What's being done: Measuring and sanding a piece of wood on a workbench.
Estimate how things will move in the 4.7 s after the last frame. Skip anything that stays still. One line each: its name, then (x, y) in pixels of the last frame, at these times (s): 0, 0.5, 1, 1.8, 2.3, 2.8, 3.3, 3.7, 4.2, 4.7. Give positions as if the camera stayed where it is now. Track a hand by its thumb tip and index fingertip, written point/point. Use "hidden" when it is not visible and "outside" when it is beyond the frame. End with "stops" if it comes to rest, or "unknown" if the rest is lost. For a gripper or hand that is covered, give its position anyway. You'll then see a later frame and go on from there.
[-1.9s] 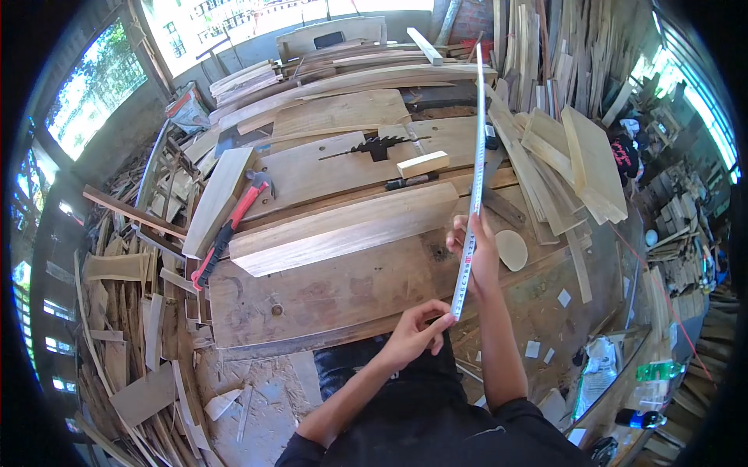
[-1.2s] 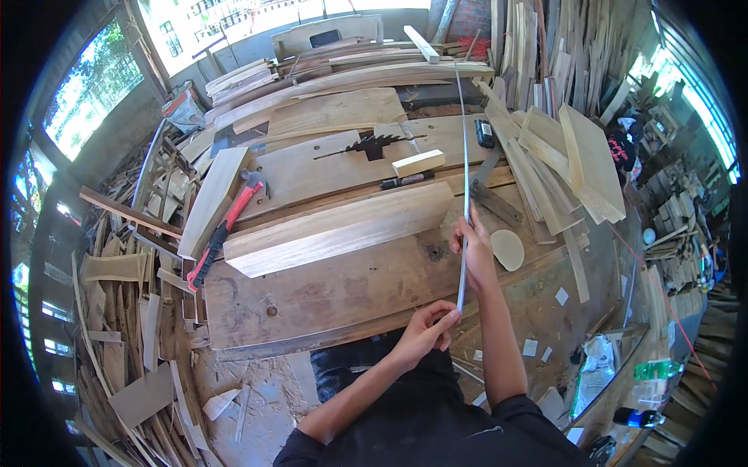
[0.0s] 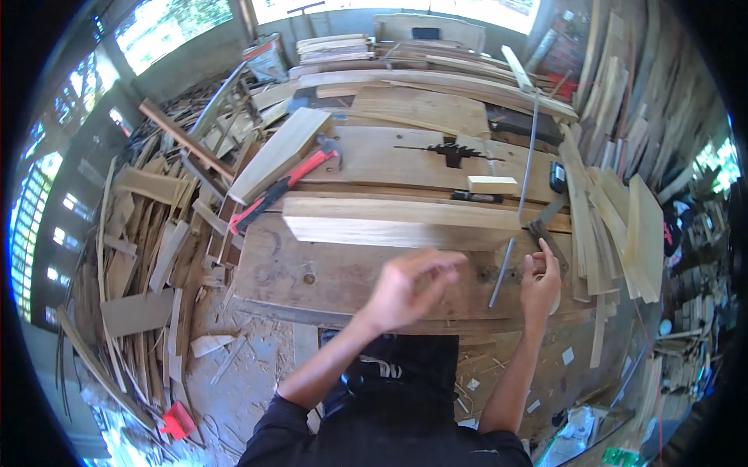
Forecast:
wide pale wooden board: (403, 224) (403, 224) (373, 253) (388, 258) (380, 253) (381, 253) (379, 251) (379, 238) (383, 234) (384, 235)
red and black claw hammer: (284, 184) (284, 184) (284, 184) (284, 184) (290, 184) (304, 180) (293, 187) (286, 267) (293, 280) (274, 287)
left hand: (450, 277)/(459, 259) (312, 206)/(306, 196) (278, 245)/(264, 234) (299, 254)/(280, 240) (277, 207)/(265, 193) (304, 200)/(287, 191) (294, 209)/(286, 226) (303, 298)/(297, 309) (306, 308)/(303, 315) (283, 309)/(278, 317)
right hand: (525, 257)/(540, 239) (497, 231)/(521, 209) (463, 289)/(495, 260) (475, 297)/(502, 272) (455, 291)/(489, 256) (436, 286)/(485, 237) (410, 289)/(425, 220) (413, 277)/(430, 211) (419, 270)/(432, 204) unknown

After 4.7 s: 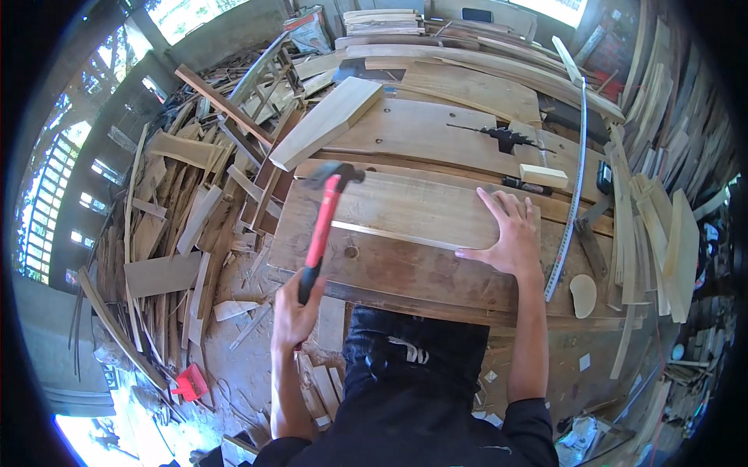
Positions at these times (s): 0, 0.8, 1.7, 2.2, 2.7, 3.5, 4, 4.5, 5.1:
red and black claw hammer: (314, 256) (313, 238) (315, 244) (315, 239) (311, 214) (288, 221) (295, 244) (274, 218) (288, 206)
left hand: (321, 279)/(314, 287) (322, 264)/(314, 271) (310, 273)/(303, 252) (305, 282)/(299, 247) (301, 256)/(295, 224) (280, 258)/(278, 224) (282, 277)/(280, 243) (274, 257)/(261, 222) (277, 242)/(271, 207)

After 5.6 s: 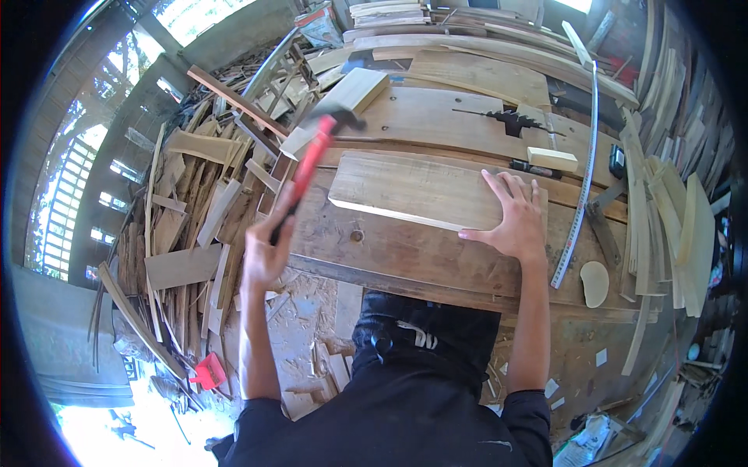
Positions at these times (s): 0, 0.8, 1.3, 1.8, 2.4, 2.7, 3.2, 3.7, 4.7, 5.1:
red and black claw hammer: (298, 184) (283, 177) (297, 201) (326, 204) (310, 182) (317, 206) (319, 230) (323, 223) (320, 190) (302, 187)
left hand: (293, 219)/(286, 185) (271, 218)/(269, 182) (286, 230)/(281, 190) (308, 235)/(313, 200) (302, 228)/(299, 194) (309, 243)/(302, 210) (308, 265)/(301, 232) (309, 255)/(304, 223) (310, 219)/(306, 188) (292, 215)/(290, 186)

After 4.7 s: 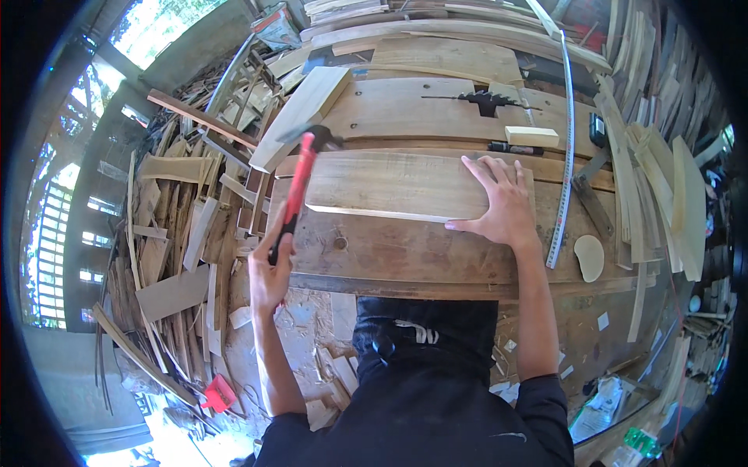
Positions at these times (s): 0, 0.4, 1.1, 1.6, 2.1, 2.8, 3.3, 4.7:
red and black claw hammer: (294, 201) (275, 199) (277, 223) (446, 227) (551, 252) (553, 198) (520, 195) (567, 182)
left hand: (288, 233)/(280, 201) (269, 231)/(263, 201) (281, 263)/(266, 235) (439, 284)/(426, 241) (394, 220)/(383, 141) (408, 215)/(381, 145) (410, 223)/(386, 150) (411, 223)/(387, 150)

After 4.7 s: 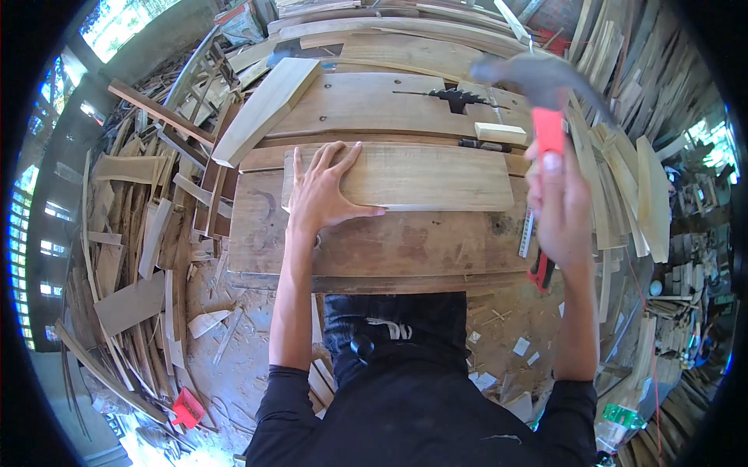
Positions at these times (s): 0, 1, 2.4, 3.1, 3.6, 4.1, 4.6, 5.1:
red and black claw hammer: (549, 175) (540, 177) (547, 195) (524, 226) (535, 212) (555, 195) (556, 202) (552, 208)
right hand: (531, 162)/(519, 160) (526, 152)/(519, 153) (537, 172)/(532, 174) (513, 204)/(515, 205) (526, 192)/(528, 193) (545, 162)/(543, 165) (555, 176)/(550, 175) (548, 184)/(543, 184)

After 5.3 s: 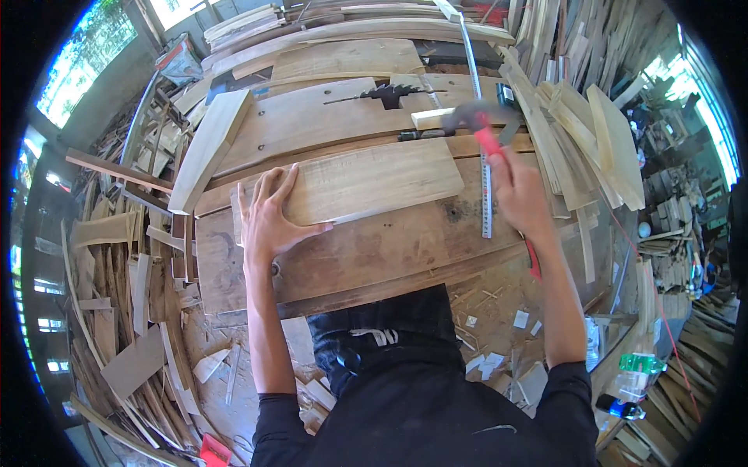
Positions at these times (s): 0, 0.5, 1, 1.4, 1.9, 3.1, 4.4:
wide pale wooden board: (349, 184) (348, 183) (344, 184) (348, 184) (344, 188) (329, 191) (359, 205)
red and black claw hammer: (505, 181) (515, 196) (510, 185) (492, 177) (489, 176) (246, 237) (221, 231)
left hand: (327, 231)/(295, 167) (326, 232)/(292, 167) (325, 231)/(290, 169) (327, 230)/(293, 167) (330, 232)/(294, 168) (266, 266)/(263, 263) (221, 260)/(206, 243)
right hand: (492, 159)/(492, 162) (504, 176)/(502, 180) (498, 167)/(497, 167) (479, 151)/(484, 154) (475, 151)/(476, 158) (388, 174)/(386, 148) (420, 226)/(447, 162)

